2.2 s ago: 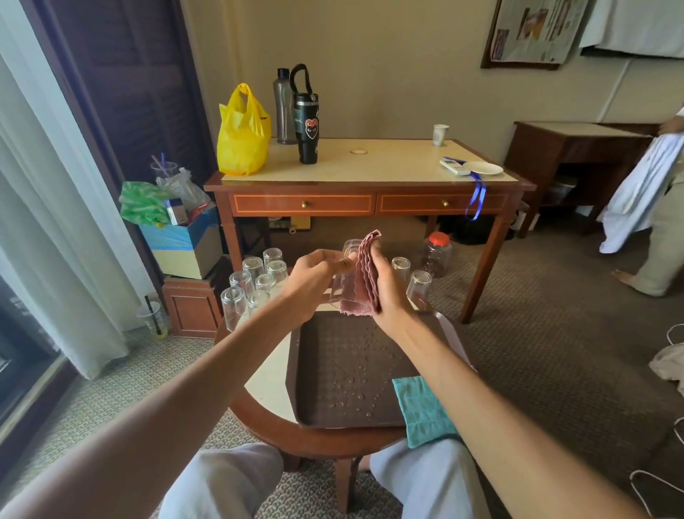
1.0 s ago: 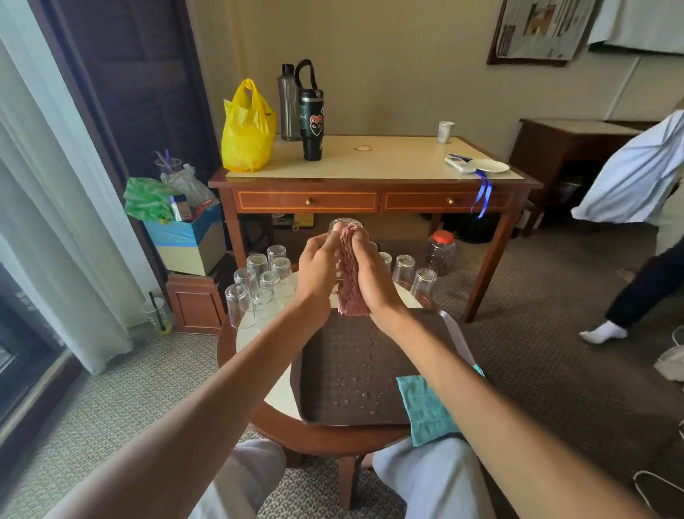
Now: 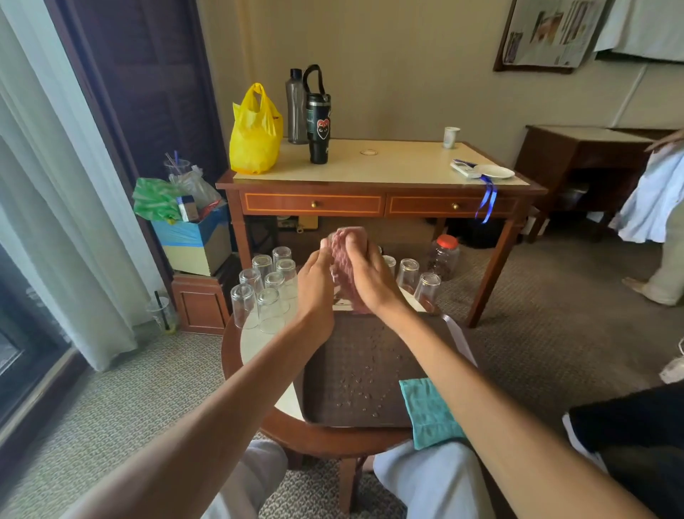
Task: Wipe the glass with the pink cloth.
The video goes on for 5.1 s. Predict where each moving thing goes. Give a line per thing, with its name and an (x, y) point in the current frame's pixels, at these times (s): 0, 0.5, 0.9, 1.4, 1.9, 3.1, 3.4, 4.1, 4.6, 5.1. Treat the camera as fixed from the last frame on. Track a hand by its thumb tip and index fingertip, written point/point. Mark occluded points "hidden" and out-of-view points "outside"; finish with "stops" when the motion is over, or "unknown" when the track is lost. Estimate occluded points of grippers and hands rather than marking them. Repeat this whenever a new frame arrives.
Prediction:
clear drinking glass: (339, 268) (335, 264) (342, 261) (331, 258) (334, 250) (337, 248) (338, 246) (344, 246) (338, 249) (327, 252)
pink cloth: (346, 268) (341, 289) (351, 280) (338, 256) (338, 276) (344, 276) (349, 248) (353, 250) (349, 248) (333, 247)
left hand: (328, 245)/(343, 246) (326, 231)/(334, 245) (339, 234)/(343, 244) (323, 232)/(337, 238) (319, 226)/(333, 231) (328, 221)/(339, 235) (329, 218)/(341, 226) (339, 212)/(346, 223) (329, 223)/(344, 231) (309, 231)/(329, 232)
right hand: (351, 234)/(337, 244) (341, 252)/(332, 257) (366, 230)/(332, 255) (340, 213)/(331, 227) (331, 236)/(329, 252) (346, 225)/(323, 253) (355, 201)/(331, 228) (373, 200)/(341, 221) (363, 201)/(339, 223) (335, 202)/(324, 226)

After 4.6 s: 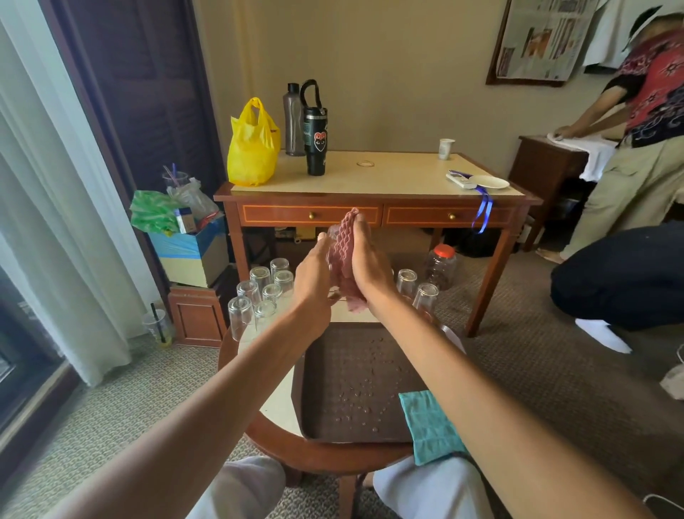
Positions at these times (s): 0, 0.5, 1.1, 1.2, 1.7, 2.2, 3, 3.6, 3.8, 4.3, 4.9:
clear drinking glass: (336, 261) (324, 264) (331, 264) (337, 262) (331, 268) (338, 263) (337, 268) (341, 295) (338, 289) (343, 302) (338, 305)
pink cloth: (346, 260) (330, 259) (341, 261) (350, 260) (341, 272) (350, 298) (352, 323) (358, 313) (355, 308) (363, 326) (363, 328)
left hand: (326, 236)/(341, 243) (306, 244)/(326, 245) (312, 238)/(332, 243) (320, 230)/(339, 239) (313, 238)/(333, 252) (341, 236)/(348, 252) (340, 262)/(338, 264) (348, 275)/(346, 284) (342, 258)/(340, 278) (348, 275)/(340, 282) (343, 275)/(336, 281)
right hand: (360, 214)/(337, 235) (332, 215)/(322, 238) (346, 216)/(329, 236) (366, 211)/(332, 238) (346, 228)/(332, 249) (359, 245)/(323, 276) (385, 282)/(334, 295) (385, 265)/(343, 287) (375, 265)/(344, 276) (347, 289)/(330, 318) (340, 295)/(328, 327)

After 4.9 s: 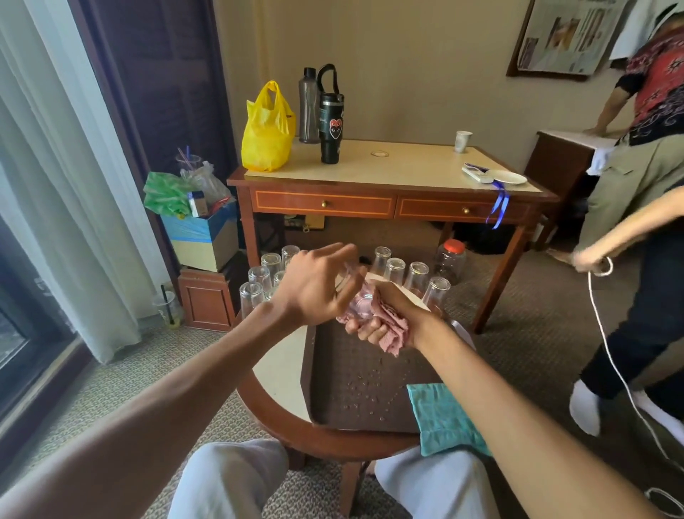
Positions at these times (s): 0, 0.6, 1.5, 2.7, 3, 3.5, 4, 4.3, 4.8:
clear drinking glass: (355, 293) (352, 290) (337, 275) (358, 275) (352, 275) (301, 285) (278, 353) (275, 358) (275, 358)
pink cloth: (378, 318) (375, 313) (365, 300) (379, 302) (368, 302) (362, 311) (356, 338) (348, 352) (341, 365)
left hand: (363, 264)/(354, 269) (355, 259)/(348, 267) (330, 240)/(329, 257) (360, 238)/(352, 251) (348, 244)/(346, 257) (290, 255)/(283, 262) (295, 333)/(279, 329) (301, 329)/(278, 323) (331, 339)/(330, 337)
right hand: (357, 284)/(344, 315) (356, 275)/(341, 312) (355, 258)/(341, 294) (351, 263)/(346, 303) (365, 260)/(346, 286) (365, 264)/(345, 288) (357, 312)/(339, 318) (351, 323)/(327, 336) (339, 332)/(322, 339)

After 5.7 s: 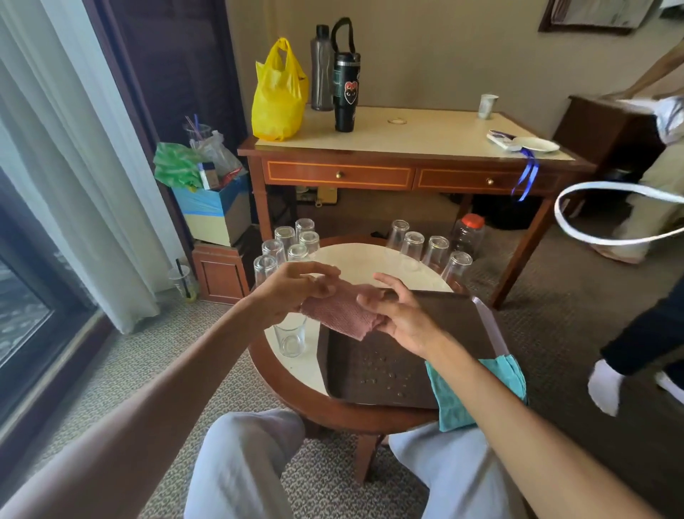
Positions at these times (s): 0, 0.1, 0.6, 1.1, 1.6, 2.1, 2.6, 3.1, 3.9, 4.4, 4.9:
clear drinking glass: (291, 334) (291, 334) (291, 334) (291, 334) (287, 327) (314, 312) (337, 295) (365, 296) (381, 287) (373, 293) (368, 284)
pink cloth: (342, 307) (338, 313) (341, 307) (343, 308) (353, 305) (355, 298) (382, 306) (393, 315) (383, 299) (375, 286) (372, 297)
left hand: (332, 291)/(340, 275) (327, 291)/(334, 276) (318, 297)/(327, 285) (333, 288)/(335, 278) (294, 346)/(285, 293) (324, 329)/(317, 293) (345, 311)/(359, 268) (364, 314)/(389, 271) (363, 247)/(379, 271) (361, 265)/(363, 284) (367, 248)/(371, 261)
right hand: (361, 301)/(369, 278) (356, 316)/(364, 274) (355, 306)/(352, 296) (337, 313)/(341, 306) (351, 302)/(345, 293) (356, 296)/(341, 286) (370, 295)/(365, 314) (380, 304)/(372, 315) (374, 279)/(389, 303) (376, 279)/(389, 285) (372, 276)/(368, 294)

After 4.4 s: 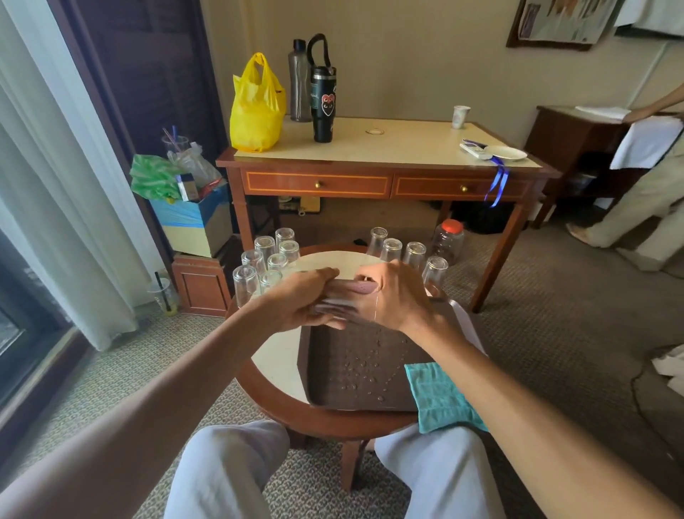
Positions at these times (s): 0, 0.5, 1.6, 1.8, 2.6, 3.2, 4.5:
clear drinking glass: (348, 301) (342, 292) (339, 302) (352, 298) (352, 295) (347, 290) (348, 277)
pink cloth: (351, 294) (349, 305) (345, 295) (354, 313) (354, 288) (352, 281) (350, 292)
left hand: (337, 274)/(339, 292) (341, 257)/(346, 270) (338, 278)/(341, 286) (341, 262)/(343, 278) (342, 263)/(348, 269) (345, 261)/(350, 268) (338, 246)/(342, 256)
right hand: (352, 287)/(365, 293) (349, 285)/(346, 302) (369, 290)/(367, 300) (344, 287)/(345, 306) (380, 291)/(379, 290) (368, 278)/(380, 286) (339, 266)/(337, 303)

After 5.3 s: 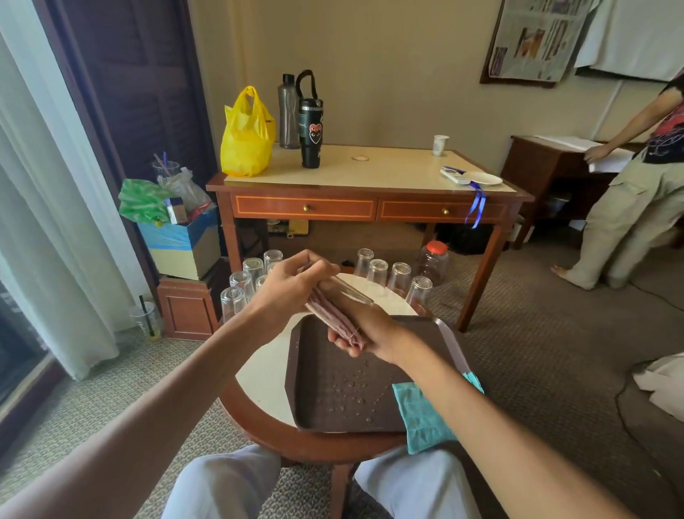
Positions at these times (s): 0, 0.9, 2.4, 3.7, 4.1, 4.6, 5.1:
clear drinking glass: (337, 300) (342, 309) (254, 277) (233, 324) stops
pink cloth: (336, 317) (345, 304) (355, 332) (309, 329) (313, 324) (409, 272) (407, 243)
left hand: (332, 264)/(336, 273) (332, 271)/(341, 289) (249, 259)/(243, 258) (246, 324)/(227, 302) (239, 313)/(219, 293) (358, 267)/(356, 259) (361, 271)/(369, 246)
right hand: (326, 284)/(319, 319) (364, 295)/(360, 296) (349, 313)/(349, 317) (309, 311)/(300, 323) (321, 307)/(311, 312) (416, 256)/(406, 270) (416, 232)/(410, 239)

